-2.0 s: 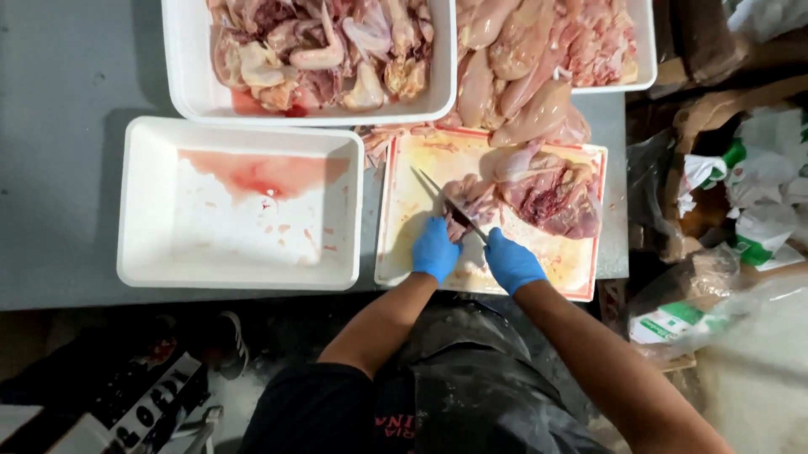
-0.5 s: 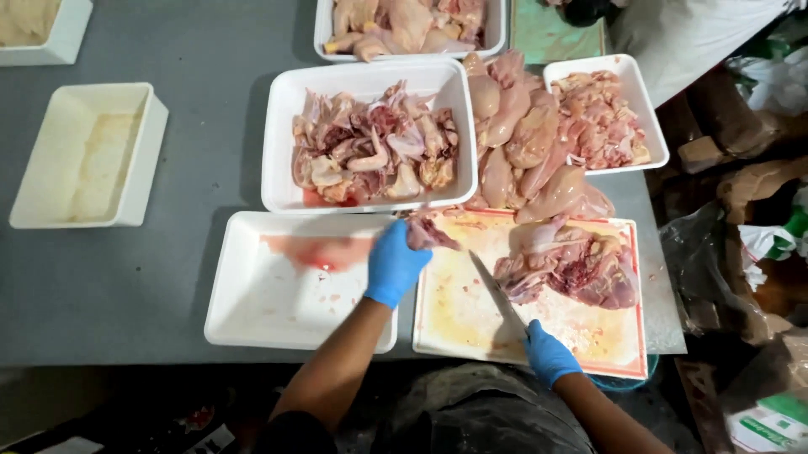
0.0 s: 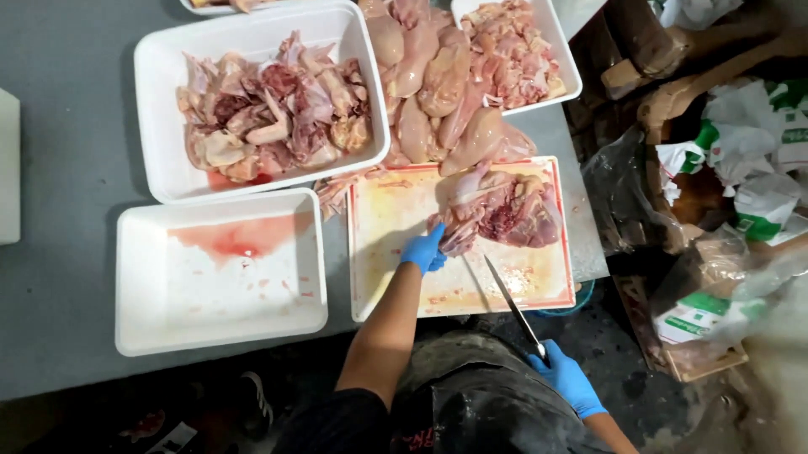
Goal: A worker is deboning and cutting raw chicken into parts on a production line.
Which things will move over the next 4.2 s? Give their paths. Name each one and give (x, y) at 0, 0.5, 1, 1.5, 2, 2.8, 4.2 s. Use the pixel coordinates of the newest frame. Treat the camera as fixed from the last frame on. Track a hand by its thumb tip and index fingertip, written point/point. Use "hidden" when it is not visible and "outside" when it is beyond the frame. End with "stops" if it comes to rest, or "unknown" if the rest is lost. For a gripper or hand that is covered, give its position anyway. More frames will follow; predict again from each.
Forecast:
large kitchen knife: (518, 311) (517, 292) (490, 294) (500, 304) (587, 318) (474, 279) (643, 372)
narrow chicken neck piece: (454, 236) (451, 252) (448, 257) (398, 251) (466, 210) (406, 272) hidden
thin strip of chicken meat: hidden hidden hidden (459, 246) (511, 189) (474, 246) (474, 246)
left hand: (444, 223)/(443, 250) (448, 268)/(436, 271) (450, 276)/(441, 280) (405, 256)/(399, 251) (476, 225)/(461, 232) (404, 284)/(394, 278) (556, 270)/(542, 265)
right hand: (530, 357)/(537, 358) (535, 332)/(544, 331) (509, 322)/(516, 320) (525, 339)/(532, 339) (595, 362)/(599, 367) (501, 310)/(507, 309) (646, 398)/(648, 407)

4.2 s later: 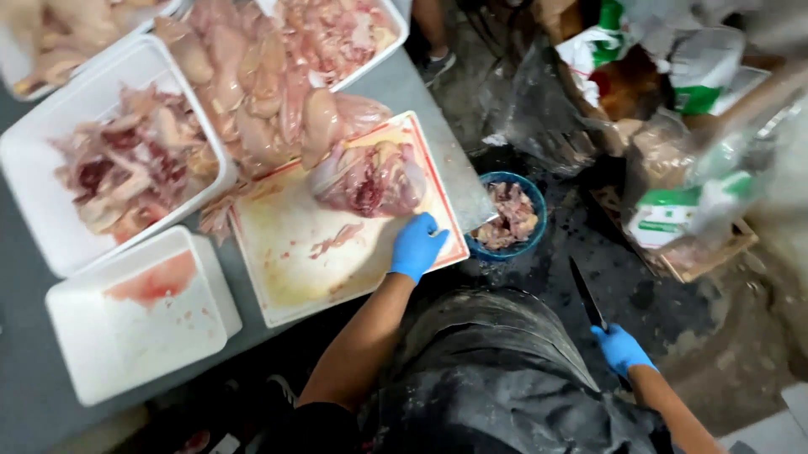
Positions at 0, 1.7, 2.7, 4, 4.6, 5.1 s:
large kitchen knife: (588, 300) (557, 329) (586, 347) (415, 268) (381, 284) (381, 298)
chicken hindquarters with two legs: (370, 179) (370, 179) (363, 182) (349, 214) (348, 217) (328, 210)
small pale chicken fat scrap: hidden hidden hidden hidden (346, 224) (426, 202)
left hand: (441, 233)/(429, 231) (301, 216)/(299, 212) (409, 219)/(410, 191) (348, 248)/(340, 246) (343, 226)/(340, 227) (424, 206)/(421, 205)
right hand: (590, 326)/(601, 333) (550, 352)/(568, 362) (579, 355)/(583, 377) (443, 284)/(453, 301) (393, 291)/(416, 313) (400, 313)/(419, 329)

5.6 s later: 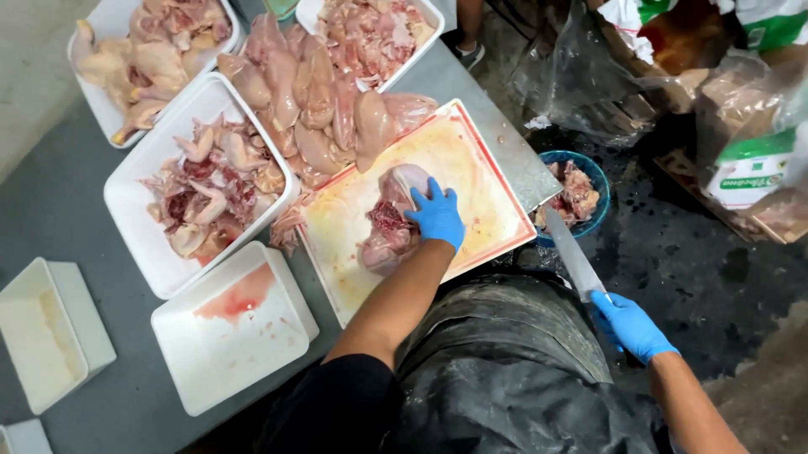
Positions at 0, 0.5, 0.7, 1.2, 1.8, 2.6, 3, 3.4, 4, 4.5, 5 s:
large kitchen knife: (577, 262) (528, 233) (526, 241) (511, 234) (486, 240) (467, 239) (441, 230) (484, 262) (548, 260) (527, 241) (513, 239)
chicken hindquarters with two legs: (396, 219) (404, 248) (415, 249) (431, 190) (436, 186) (431, 188) (427, 189) (419, 196) (430, 198) stops
left hand: (456, 224)/(449, 194) (431, 296)/(431, 287) (415, 280)/(414, 256) (420, 240)/(415, 237) (434, 209)/(432, 206) (429, 201)/(427, 202) (424, 200)/(425, 195) (386, 162)/(389, 153) (424, 193)/(401, 169) (434, 223)/(424, 222) (431, 220)/(429, 215)
right hand: (591, 291)/(595, 315) (551, 264)/(556, 274) (551, 270)/(558, 277) (534, 264)/(544, 269) (509, 268)/(520, 275) (483, 245)/(504, 267) (447, 232)/(467, 251) (516, 271)/(540, 294) (570, 283)/(584, 309) (554, 260)/(571, 279) (531, 262)/(541, 258)

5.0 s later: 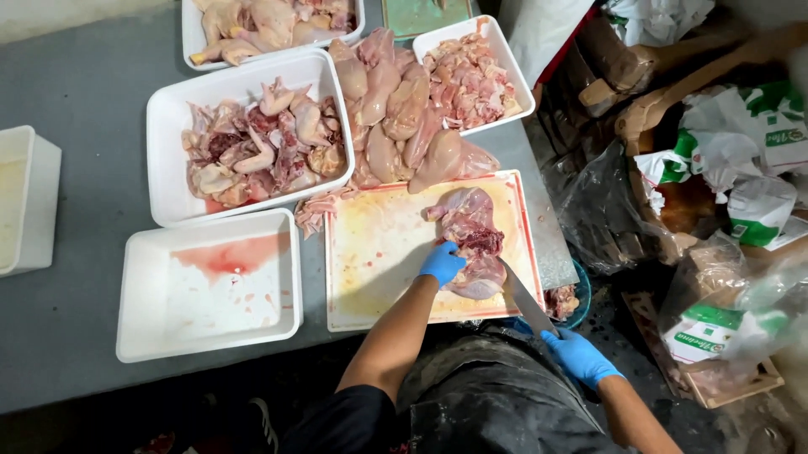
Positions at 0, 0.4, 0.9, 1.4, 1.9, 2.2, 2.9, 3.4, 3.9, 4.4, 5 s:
large kitchen knife: (529, 305) (501, 316) (520, 313) (513, 311) (500, 285) (526, 306) (565, 350) (528, 269) (483, 271) (462, 273) (454, 275)
chicken hindquarters with two legs: (471, 242) (444, 258) (414, 271) (421, 274) (461, 261) (461, 262) (447, 269) (450, 244) (438, 252) (437, 260) (433, 257)
left hand: (462, 259)/(459, 254) (448, 264)/(441, 268) (392, 283)/(406, 257) (409, 280)/(394, 280) (451, 245)/(446, 256) (472, 252)/(471, 243) (421, 255)/(423, 247) (442, 267)/(438, 247) (429, 272)/(425, 271) (432, 262)/(424, 275) (421, 271)/(414, 273)
right hand: (542, 331)/(546, 333) (509, 333)/(515, 344) (539, 338)/(539, 340) (532, 338)/(534, 339) (510, 302)/(518, 304) (539, 334)/(545, 333) (569, 379)/(570, 394) (543, 314)/(551, 317) (511, 313)/(526, 311) (481, 306)/(495, 302) (469, 302)/(481, 302)

